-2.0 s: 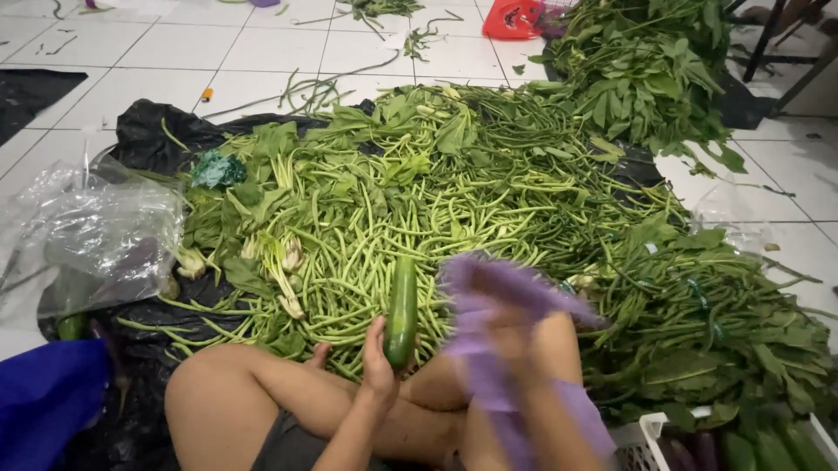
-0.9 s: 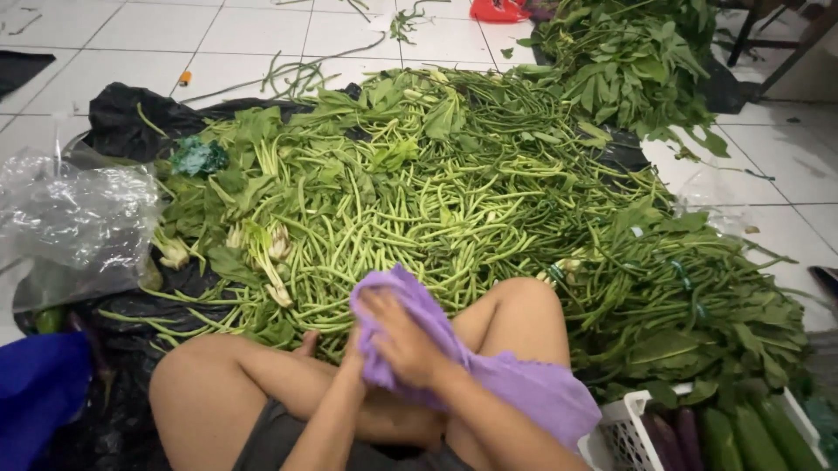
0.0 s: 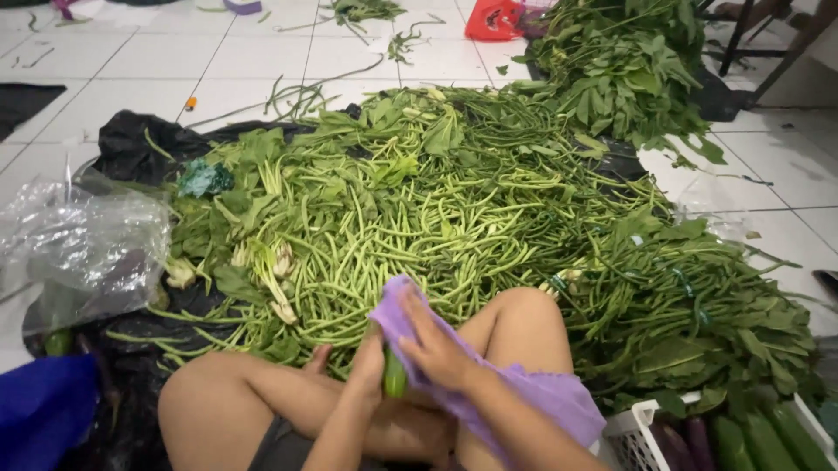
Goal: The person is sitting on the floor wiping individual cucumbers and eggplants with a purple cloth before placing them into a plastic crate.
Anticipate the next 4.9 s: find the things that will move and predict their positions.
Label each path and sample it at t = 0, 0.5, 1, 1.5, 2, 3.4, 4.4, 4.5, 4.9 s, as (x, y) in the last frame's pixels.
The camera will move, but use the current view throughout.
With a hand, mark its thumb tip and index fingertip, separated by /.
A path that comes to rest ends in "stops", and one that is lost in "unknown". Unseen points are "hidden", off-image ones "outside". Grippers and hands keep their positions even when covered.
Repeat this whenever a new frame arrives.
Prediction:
green cucumber: (394, 364) (411, 367) (429, 370) (412, 326) (421, 336) stops
left hand: (389, 331)/(403, 324) (404, 326)/(407, 318) (426, 336)/(419, 323) (426, 324)/(409, 295) (440, 347)/(417, 315) (441, 366)/(424, 337) (441, 363)/(418, 344) (438, 356)/(415, 338) (442, 359)/(421, 343)
right hand: (403, 337)/(403, 287) (415, 306)/(412, 273) (436, 286)/(411, 265) (406, 300)/(415, 294) (408, 299)/(430, 272) (424, 289)/(432, 308) (424, 295)/(429, 311) (431, 298)/(428, 298) (433, 294)/(434, 301)

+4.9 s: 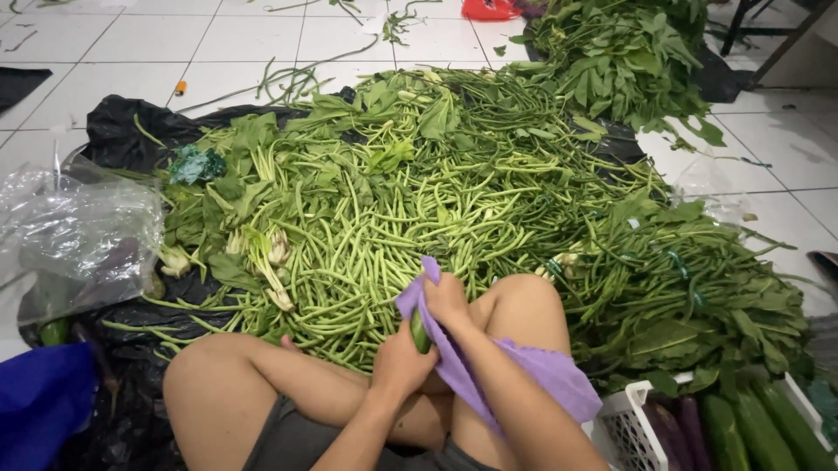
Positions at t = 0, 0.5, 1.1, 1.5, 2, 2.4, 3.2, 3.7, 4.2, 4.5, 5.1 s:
green cucumber: (419, 328) (393, 342) (392, 351) (362, 281) (382, 324) (396, 355) (403, 345) (404, 349) (405, 353) (371, 294) (366, 285)
purple cloth: (471, 364) (484, 368) (482, 368) (472, 361) (483, 366) (485, 370) (483, 380) (471, 369) (484, 371) (469, 378) (458, 380)
left hand: (434, 348)/(413, 333) (401, 317)/(391, 306) (374, 299)/(398, 283) (350, 298)/(375, 288) (370, 313)/(396, 301) (379, 329)/(395, 320) (395, 322)/(402, 309) (400, 326)/(415, 313) (393, 326)/(404, 311) (398, 326)/(404, 317) (409, 321)/(408, 309)
right hand: (425, 283)/(426, 290) (398, 292)/(401, 255) (385, 319)/(373, 277) (381, 342)/(368, 294) (393, 317)/(389, 277) (391, 324)/(371, 286) (404, 318)/(413, 284) (375, 337)/(373, 293) (405, 314)/(405, 280) (395, 335)/(385, 298) (392, 342)/(372, 309)

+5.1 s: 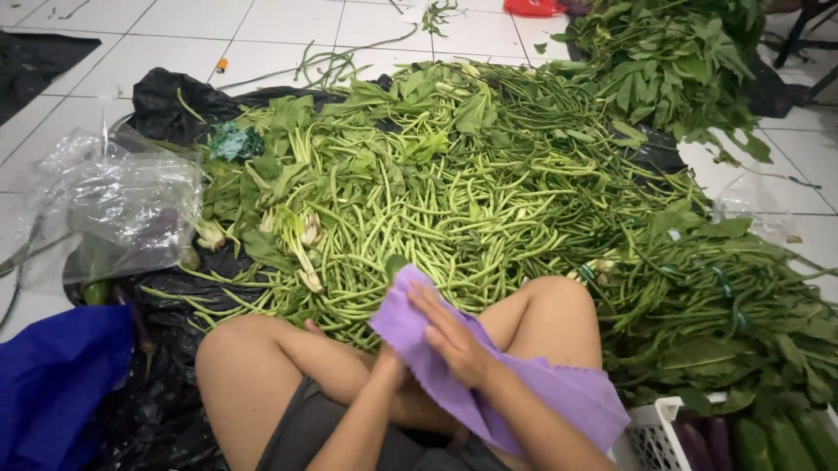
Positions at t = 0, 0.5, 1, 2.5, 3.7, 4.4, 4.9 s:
green cucumber: (395, 268) (383, 267) (406, 259) (409, 260) hidden (442, 353) (437, 376)
purple cloth: (487, 369) (481, 366) (506, 361) (497, 365) (491, 361) (495, 362) (489, 371)
left hand: (438, 307)/(436, 295) (442, 305)/(437, 289) (428, 298)/(419, 289) (436, 305)/(433, 293) (443, 311)/(444, 294) (432, 315)/(445, 301) (417, 304)/(433, 293)
right hand: (424, 326)/(404, 291) (415, 325)/(405, 285) (439, 304)/(430, 270) (424, 317)/(413, 278) (422, 307)/(408, 271) (446, 288)/(437, 252) (432, 319)/(432, 272)

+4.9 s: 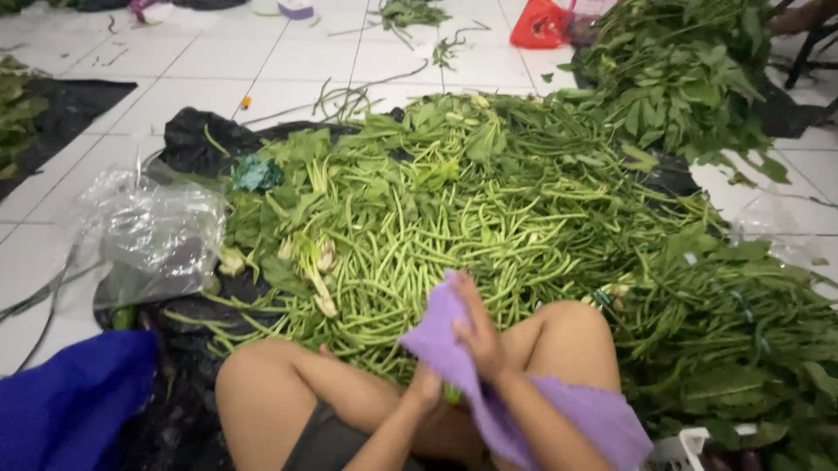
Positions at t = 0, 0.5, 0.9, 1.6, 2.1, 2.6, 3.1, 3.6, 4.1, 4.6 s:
green cucumber: (452, 390) (442, 370) (434, 356) (456, 341) (454, 339) (457, 328) (418, 263) (426, 292) (435, 322) (444, 354)
purple cloth: (504, 386) (499, 382) (505, 379) (506, 362) (511, 369) (510, 358) (494, 368) (506, 376) (517, 378) (514, 379)
left hand: (433, 317)/(449, 307) (424, 323)/(443, 313) (417, 326)/(438, 316) (469, 356)/(450, 330) (461, 348)/(462, 342) (463, 328)/(465, 316) (453, 329)/(451, 320) (438, 324)/(446, 325) (430, 317)/(443, 304) (437, 325)/(455, 316)
right hand: (447, 332)/(447, 285) (431, 357)/(422, 303) (444, 311)/(434, 279) (476, 278)/(477, 277) (491, 278)/(483, 279) (483, 273)/(473, 275) (429, 316)/(433, 273) (428, 318)/(428, 280) (439, 312)/(448, 274) (445, 308)/(441, 286)

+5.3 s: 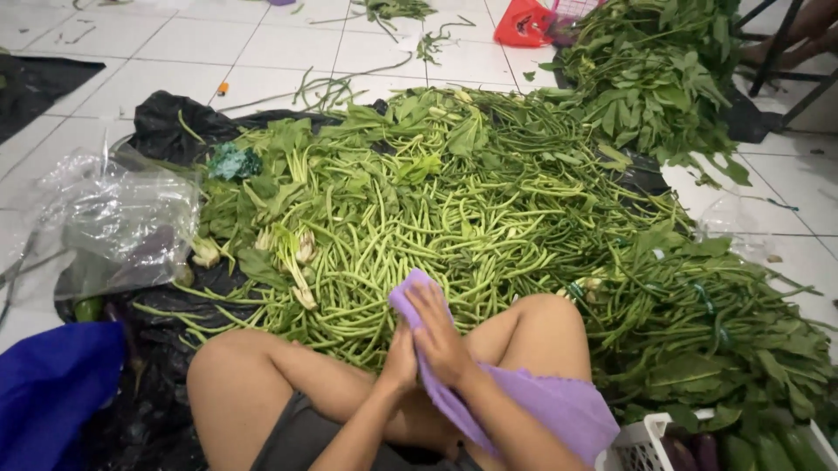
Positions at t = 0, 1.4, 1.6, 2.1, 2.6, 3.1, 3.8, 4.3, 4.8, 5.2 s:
green cucumber: hidden hidden (404, 271) (394, 293) (427, 356) (429, 369) (441, 346) (437, 345) stops
purple cloth: (491, 382) (493, 371) (486, 381) (488, 392) (493, 371) (489, 373) (492, 362) (490, 359) stops
left hand: (410, 321)/(418, 305) (405, 308)/(413, 303) (418, 322)/(419, 310) (412, 325)/(417, 312) (419, 322)/(425, 308) (418, 325)/(419, 311) (434, 332)/(435, 309) (438, 325)/(434, 319) stops
right hand: (418, 321)/(407, 284) (417, 317)/(420, 279) (413, 332)/(397, 298) (410, 335)/(418, 302) (433, 291)/(432, 279) (429, 287)/(429, 271) (453, 273)/(440, 283) (445, 267)/(439, 281) (448, 268)/(443, 287) (451, 267)/(446, 284)

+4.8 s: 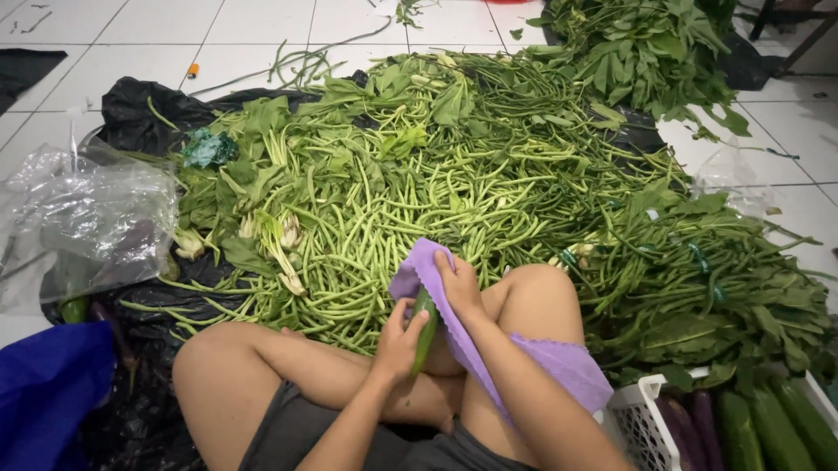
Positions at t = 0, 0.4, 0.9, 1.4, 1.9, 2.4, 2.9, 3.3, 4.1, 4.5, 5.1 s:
purple cloth: (479, 340) (480, 340) (480, 346) (479, 346) (480, 343) (480, 343) (481, 342) (482, 342) (481, 344) (481, 344) (493, 359)
left hand: (428, 314)/(424, 308) (430, 315)/(424, 305) (424, 317)/(423, 311) (423, 318)/(421, 311) (420, 324)/(422, 318) (422, 324)/(423, 313) (422, 324)/(424, 313) (423, 326)/(426, 314) (425, 322)/(423, 308) (426, 319)/(424, 307) (424, 295)/(417, 287)
right hand: (435, 255)/(431, 274) (438, 254)/(434, 270) (428, 257)/(433, 282) (423, 261)/(431, 286) (433, 258)/(441, 275) (433, 258)/(436, 280) (440, 255)/(447, 276) (441, 254)/(445, 274) (423, 277)/(425, 267) (425, 274)/(425, 265) (425, 278)/(438, 254)

